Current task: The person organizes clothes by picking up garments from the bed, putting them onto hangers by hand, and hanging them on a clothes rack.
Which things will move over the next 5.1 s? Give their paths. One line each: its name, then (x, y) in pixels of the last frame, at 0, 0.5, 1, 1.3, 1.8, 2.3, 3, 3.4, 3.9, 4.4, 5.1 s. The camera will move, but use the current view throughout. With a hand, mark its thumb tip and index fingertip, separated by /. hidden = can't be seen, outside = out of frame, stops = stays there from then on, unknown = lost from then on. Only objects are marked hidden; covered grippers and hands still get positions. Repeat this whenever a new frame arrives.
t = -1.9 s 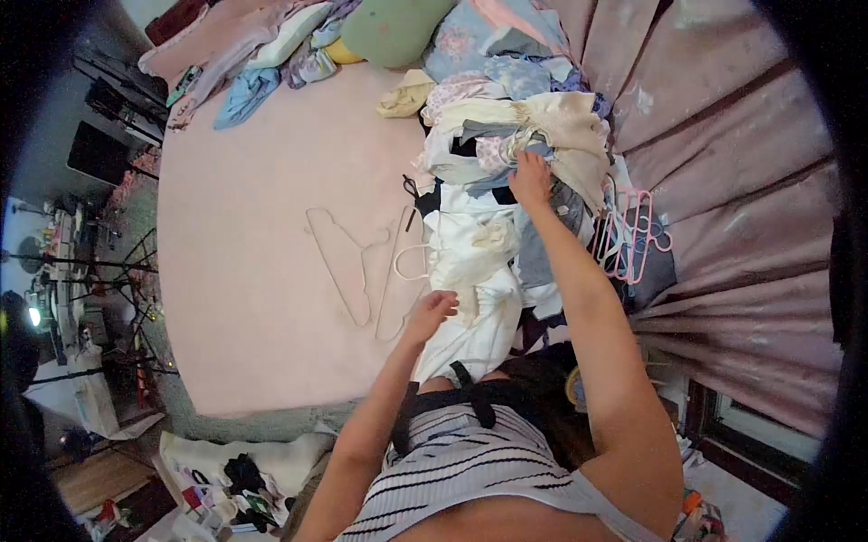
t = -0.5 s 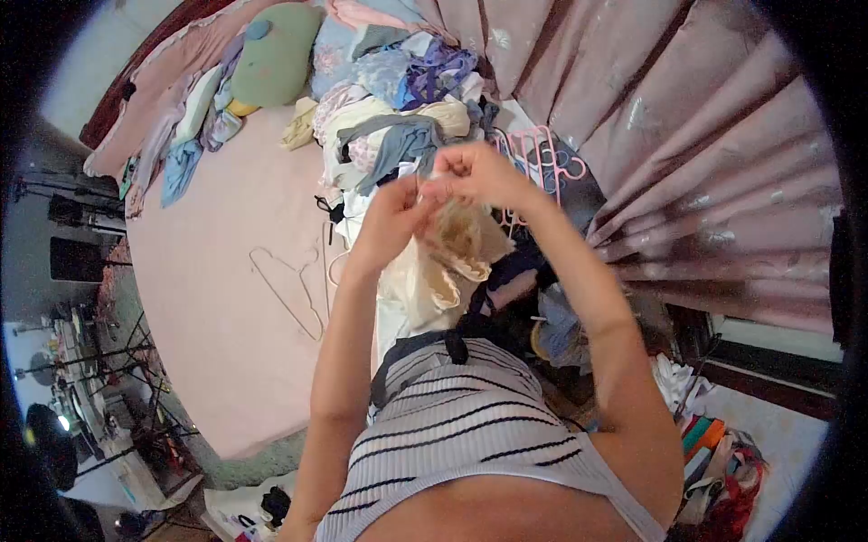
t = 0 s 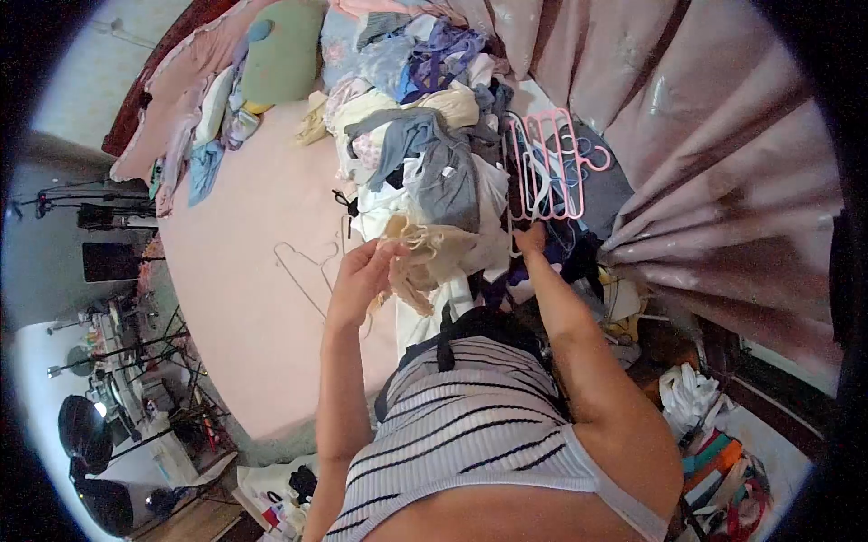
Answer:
cream camisole top: (429, 260) (436, 264) (409, 269) (353, 264) (286, 306) (251, 322) (267, 325) (255, 309) (278, 318) (291, 320) (278, 314)
white hanger with gray grips: (532, 183) (530, 182) (520, 147) (490, 169) (469, 170) (396, 268) (375, 271) (392, 275) (434, 160) (324, 99) outside
left hand: (392, 244)/(405, 256) (394, 234)/(407, 244) (356, 222)/(377, 226) (296, 219)/(315, 211) (233, 248)/(253, 234) (210, 269)/(233, 262) (248, 281)/(257, 283) (190, 256)/(210, 253) (202, 258)/(219, 224) (227, 272)/(242, 245) (196, 273)/(208, 244)
right hand: (511, 229)/(529, 225) (535, 220)/(544, 217) (577, 215)/(569, 206) (583, 235)/(574, 222) (531, 221)/(534, 208) (361, 286)/(401, 267) (337, 300)/(383, 283) (380, 298)/(405, 283) (367, 234)/(381, 256) (271, 280)/(281, 277) (258, 206)/(260, 202)

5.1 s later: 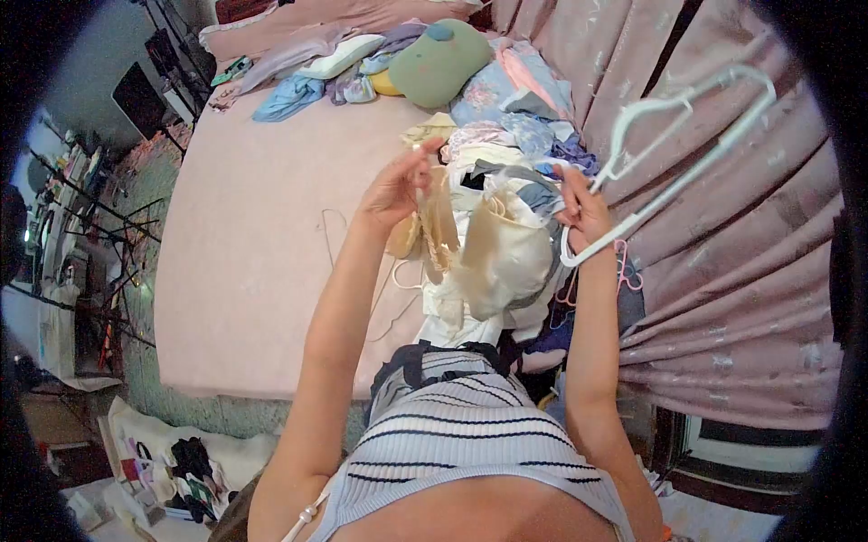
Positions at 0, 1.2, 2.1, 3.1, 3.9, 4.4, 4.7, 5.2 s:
cream camisole top: (481, 251) (501, 233) (526, 279) (508, 255) (502, 263) (461, 256) (481, 251) (477, 265)
white hanger with gray grips: (665, 149) (711, 205) (711, 176) (691, 173) (590, 155) (567, 202) (591, 202) (466, 276)
left hand: (428, 156)/(445, 148) (485, 187)/(489, 187) (548, 235)/(554, 225) (530, 223)/(534, 203) (528, 223)/(544, 220) (497, 194)/(502, 180) (506, 212)/(507, 203) (514, 208)/(524, 206)
right hand: (572, 173)/(556, 169) (667, 181)/(658, 157) (646, 148)/(633, 124) (629, 149)/(618, 129) (564, 202)/(544, 202) (553, 279)/(543, 313) (541, 275)/(524, 311) (529, 271)/(536, 267)

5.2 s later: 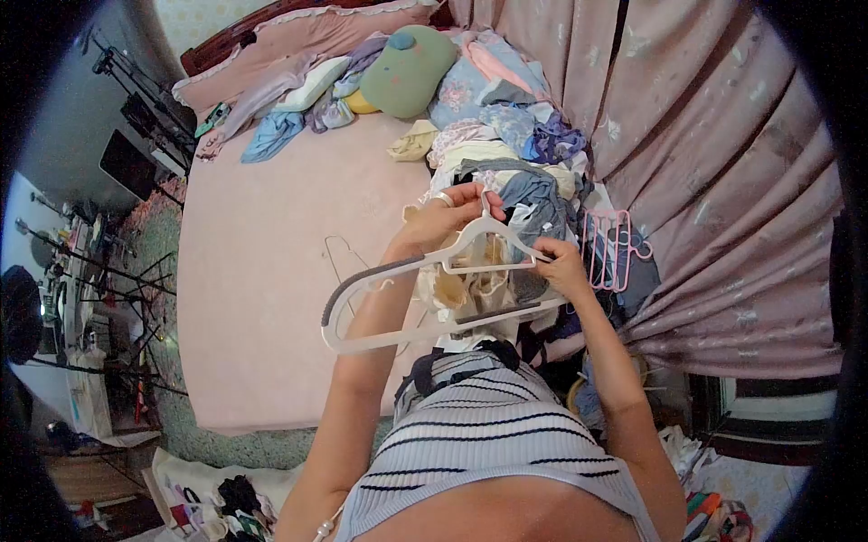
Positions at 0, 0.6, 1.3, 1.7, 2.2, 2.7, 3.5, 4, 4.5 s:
cream camisole top: (464, 271) (461, 261) (457, 252) (449, 262) (454, 265) (434, 249) (469, 202) (446, 273) (451, 286)
white hanger with gray grips: (461, 282) (445, 279) (508, 168) (522, 168) (507, 183) (494, 182) (548, 145) (516, 191) (477, 297)
left hand: (489, 206)/(499, 202) (486, 213)/(492, 213) (446, 166)/(462, 164) (436, 154)/(449, 153) (441, 144)/(468, 144) (470, 135)/(501, 155) (388, 110)/(413, 121) (428, 210)/(411, 225) (397, 237)/(379, 244)
right hand: (523, 264)/(530, 259) (505, 291)/(500, 287) (532, 199)/(528, 175) (522, 196)/(525, 169) (478, 222)/(486, 221) (476, 230)/(476, 199) (546, 160)/(547, 160) (560, 224)/(549, 207) (528, 280)/(531, 274)

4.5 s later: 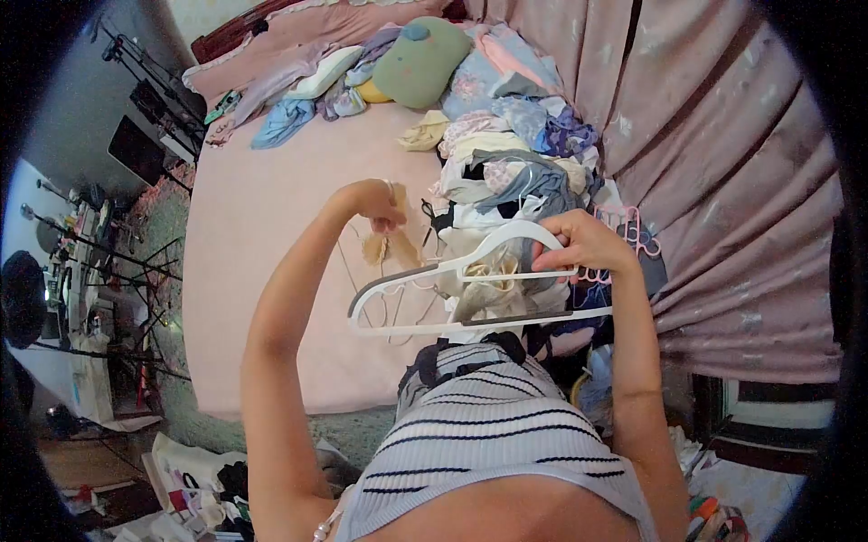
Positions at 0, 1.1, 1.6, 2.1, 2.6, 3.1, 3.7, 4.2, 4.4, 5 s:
cream camisole top: (461, 271) (464, 274) (462, 286) (469, 285) (398, 338) (473, 288) (579, 263) (634, 246) stops
white hanger with gray grips: (488, 282) (485, 295) (485, 283) (470, 279) (393, 337) (444, 318) (583, 261) (645, 231) stops
left hand: (408, 222)/(390, 228) (500, 238)/(492, 235) (486, 270)/(454, 228) (458, 272)/(460, 259) (381, 330)/(382, 319) (450, 312)/(455, 298) (551, 141)/(551, 147) (554, 158)/(543, 150) (554, 138)/(541, 143) (556, 134)/(550, 140)
right hand: (539, 266)/(542, 261) (499, 289)/(501, 268) (496, 277)/(498, 255) (476, 281)/(468, 256) (427, 326)/(433, 310) (469, 319)/(459, 297) (617, 274)/(618, 266) (666, 256)/(663, 255) stops

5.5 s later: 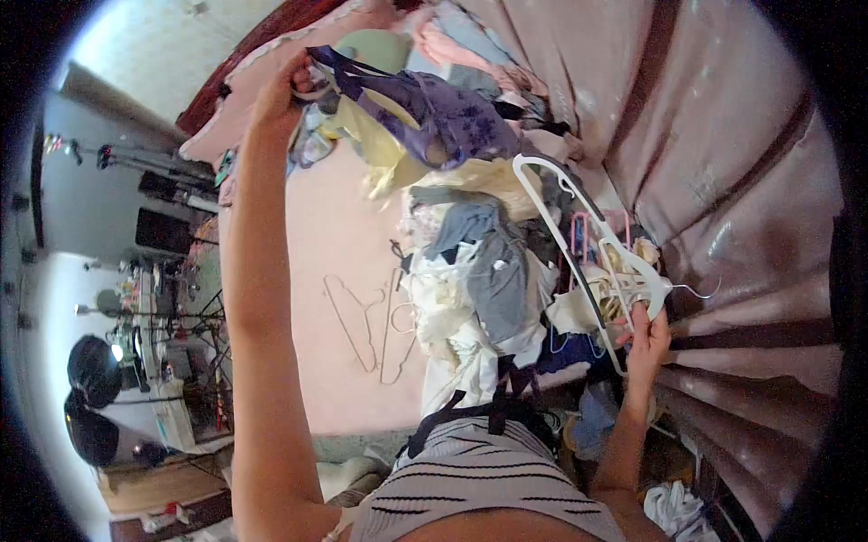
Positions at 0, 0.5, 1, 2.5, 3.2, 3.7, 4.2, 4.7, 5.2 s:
cream camisole top: (604, 291) (386, 341) (266, 422) (252, 436) (250, 441) (248, 430) (267, 447) (268, 445) (263, 454)
white hanger with gray grips: (608, 260) (348, 292) (236, 375) (228, 403) (227, 409) (229, 405) (240, 406) (241, 404) (221, 394)
bunch of purple, yellow and blue camisoles: (414, 122) (246, 336) (241, 409) (239, 414) (246, 411) (229, 409) (231, 423) (240, 416) (246, 419)
left hand: (302, 47)/(307, 59) (153, 304)/(169, 293) (193, 382)/(205, 381) (200, 408)/(211, 405) (210, 399)/(210, 392) (177, 391)/(182, 392) (198, 418)/(199, 410) (201, 404)/(203, 397) (215, 416)/(217, 407)
right hand: (640, 308)/(636, 300) (398, 371)/(400, 329) (248, 391)/(236, 361) (229, 408)/(216, 385) (223, 411)/(217, 388) (225, 403)/(213, 384) (245, 399)/(217, 389) (249, 410)/(232, 398) (243, 412)/(222, 401)

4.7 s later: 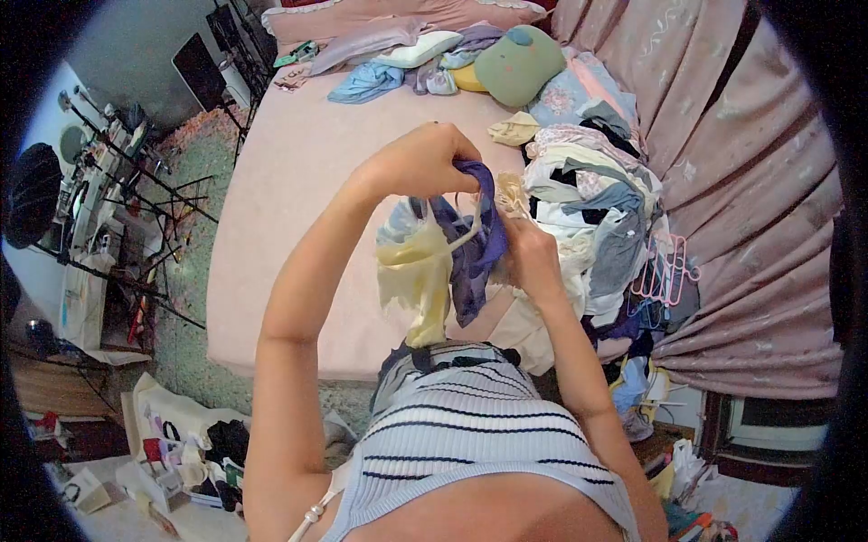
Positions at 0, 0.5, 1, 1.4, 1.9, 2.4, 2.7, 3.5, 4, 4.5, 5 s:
cream camisole top: (518, 301) (518, 312) (530, 317) (514, 203) (527, 315) (541, 285) (528, 304) (482, 205) (535, 332) (666, 357) (741, 368)
white hanger with gray grips: (507, 224) (483, 193) (522, 196) (552, 186) (544, 188) (559, 196) (549, 190) (526, 196) (575, 220) (667, 285) (745, 332)
bunch of purple, yellow and blue camisoles: (437, 255) (446, 262) (482, 257) (486, 252) (494, 237) (476, 239) (489, 230) (473, 252) (537, 257) (628, 321) (704, 346)
left hand: (469, 182)/(467, 177) (486, 213)/(498, 202) (476, 226)/(480, 207) (429, 197)/(431, 192) (440, 218)/(432, 201) (426, 200)/(441, 204) (435, 241)/(432, 228) (444, 191)/(437, 179) (538, 204)/(521, 166) (678, 280)/(676, 251) (753, 313)/(757, 298)
right hand: (505, 240)/(496, 209) (513, 234)/(508, 199) (549, 210)/(557, 167) (583, 179)/(590, 150) (568, 172)/(575, 144) (584, 177)/(592, 152) (573, 172)/(580, 146) (550, 185)/(551, 158) (595, 214)/(596, 185) (724, 317)/(722, 294) (696, 381)/(697, 377)

